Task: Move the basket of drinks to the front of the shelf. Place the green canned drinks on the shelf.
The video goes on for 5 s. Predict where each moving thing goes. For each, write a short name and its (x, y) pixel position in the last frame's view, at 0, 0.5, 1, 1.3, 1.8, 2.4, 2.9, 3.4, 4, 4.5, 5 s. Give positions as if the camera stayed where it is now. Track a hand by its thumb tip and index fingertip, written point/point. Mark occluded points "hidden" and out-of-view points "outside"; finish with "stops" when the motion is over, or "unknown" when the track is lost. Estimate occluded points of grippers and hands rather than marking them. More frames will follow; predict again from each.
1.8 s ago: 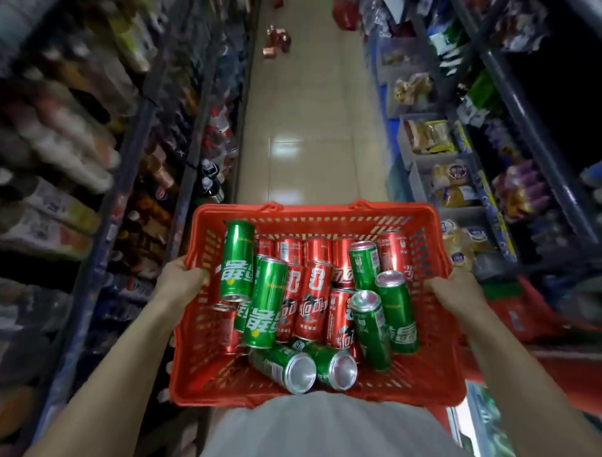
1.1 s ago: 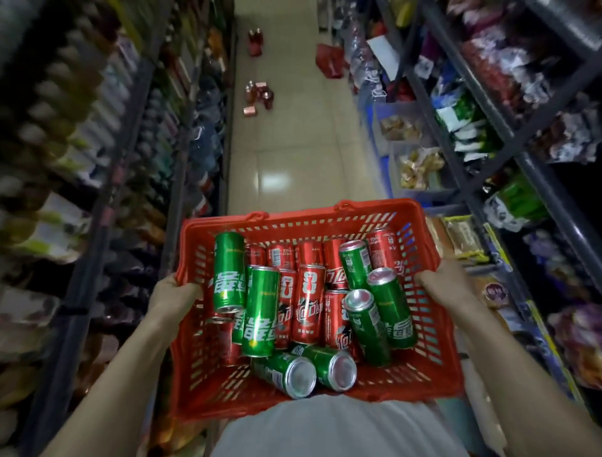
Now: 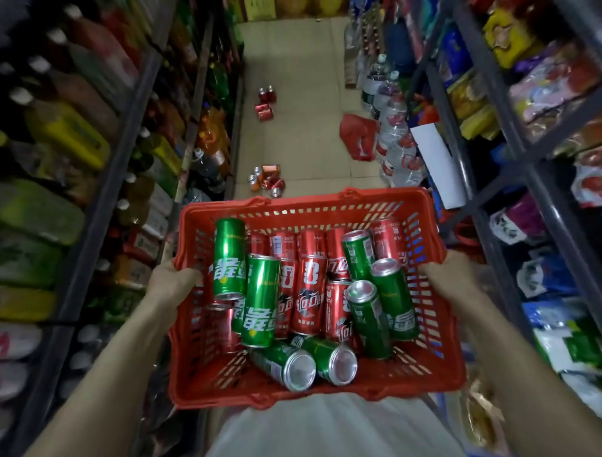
red plastic shopping basket: (313, 298) (310, 110) (318, 19) outside outside (269, 79) (264, 109) (261, 114) (261, 114) (259, 105) (259, 105)
green Sprite can: (229, 259) (229, 259) (229, 259) (229, 259) (229, 259) (229, 259) (229, 259) (229, 259) (229, 259) (229, 259) (248, 140)
left hand: (205, 280)/(204, 270) (230, 116)/(231, 106) (253, 44)/(251, 41) (262, 34)/(259, 31) (249, 36)/(246, 39) (259, 114)/(256, 115) (259, 143)/(256, 141) (256, 145)/(252, 147) (255, 147)/(252, 147) (249, 125)/(238, 129) (251, 134)/(241, 147)
right hand: (416, 267)/(422, 270) (388, 103)/(391, 106) (368, 12)/(371, 19) outside outside (268, 61)/(269, 63) (260, 95)/(260, 95) (256, 100)/(256, 102) (254, 101)/(255, 103) (249, 96)/(243, 90) (271, 114)/(265, 121)

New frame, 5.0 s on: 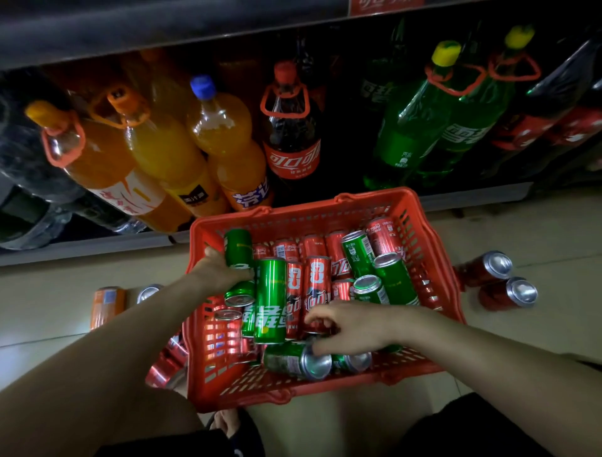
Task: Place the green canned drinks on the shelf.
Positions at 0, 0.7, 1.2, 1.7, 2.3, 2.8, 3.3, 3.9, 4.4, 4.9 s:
green Sprite can: (239, 267) (269, 295) (309, 321) (300, 324) (275, 286) (304, 240) hidden hidden hidden hidden
green Sprite can: (271, 300) (303, 304) hidden hidden hidden (302, 164) hidden hidden hidden hidden
green Sprite can: (297, 360) (294, 355) (306, 359) (312, 359) (311, 303) (359, 217) hidden hidden hidden hidden
left hand: (254, 274)/(213, 251) (281, 318)/(271, 276) (307, 350)/(315, 310) (305, 353)/(305, 294) (289, 313)/(283, 264) (337, 260)/(302, 175) unknown
right hand: (310, 348)/(303, 317) (303, 373)/(315, 340) (323, 386)/(320, 353) (313, 394)/(305, 341) (309, 284)/(311, 277) (352, 157)/(339, 177) unknown

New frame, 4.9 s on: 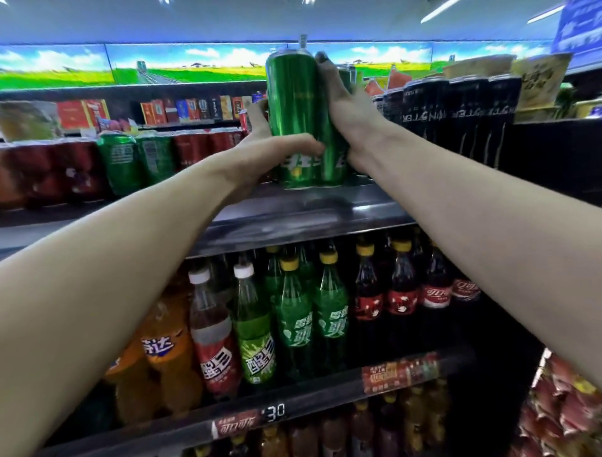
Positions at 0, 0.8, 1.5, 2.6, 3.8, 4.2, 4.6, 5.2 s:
green Sprite can: (295, 119) (279, 139) (291, 140) (323, 143) (357, 139) stops
green Sprite can: hidden (307, 132) (320, 144) (313, 120) (320, 140) (323, 140) (321, 140) (316, 140)
green Sprite can: (337, 127) (339, 140) (350, 136) (361, 128) hidden hidden hidden hidden
left hand: (320, 156)/(315, 139) (307, 163)/(291, 138) (313, 159)/(302, 123) (347, 123)/(311, 108) (328, 166)/(294, 129) (324, 158)/(299, 130) (323, 160)/(305, 142) (308, 161)/(302, 160)
right hand: (306, 49)/(302, 94) (315, 130)/(365, 101) (329, 156)/(387, 98) (338, 166)/(336, 144) (340, 156)/(383, 110) (366, 156)/(370, 129) (355, 165)/(366, 135) (350, 161)/(345, 146)

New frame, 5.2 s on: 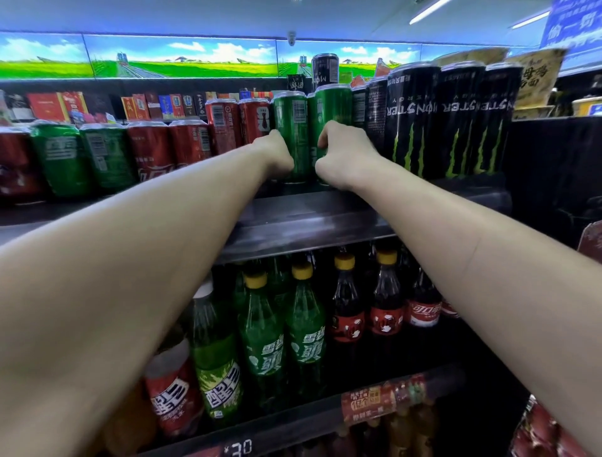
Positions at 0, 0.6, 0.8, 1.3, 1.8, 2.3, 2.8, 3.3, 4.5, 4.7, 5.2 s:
green Sprite can: (332, 132) (318, 118) hidden hidden hidden hidden hidden hidden hidden hidden hidden
left hand: (282, 160)/(276, 158) (233, 153)/(239, 145) (208, 333)/(211, 324) outside outside outside outside outside outside outside outside
right hand: (328, 161)/(323, 143) (320, 118)/(316, 123) (266, 265)/(262, 268) outside outside outside outside outside outside outside outside

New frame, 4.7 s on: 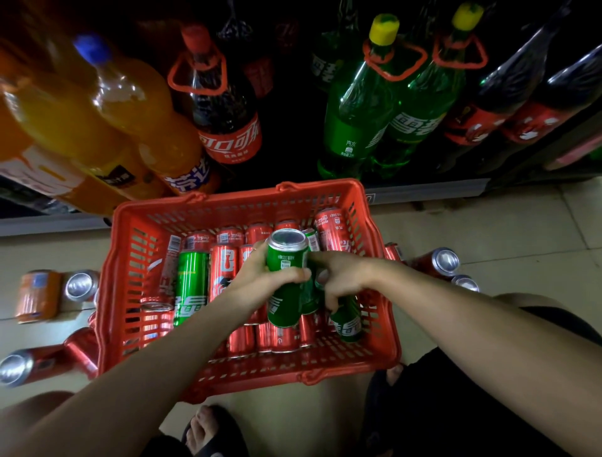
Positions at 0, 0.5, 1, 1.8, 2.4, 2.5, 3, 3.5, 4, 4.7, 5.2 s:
green Sprite can: (286, 278) (298, 285) (275, 244) hidden hidden hidden hidden hidden hidden hidden hidden
green Sprite can: (309, 287) (282, 243) (254, 195) hidden hidden hidden hidden hidden hidden hidden hidden
green Sprite can: (343, 311) (340, 308) (317, 269) hidden hidden hidden hidden hidden hidden hidden hidden
left hand: (311, 277)/(300, 246) (332, 281)/(322, 252) (313, 247)/(295, 210) unknown
right hand: (330, 310)/(303, 262) (327, 304)/(307, 267) (321, 266)/(308, 217) unknown

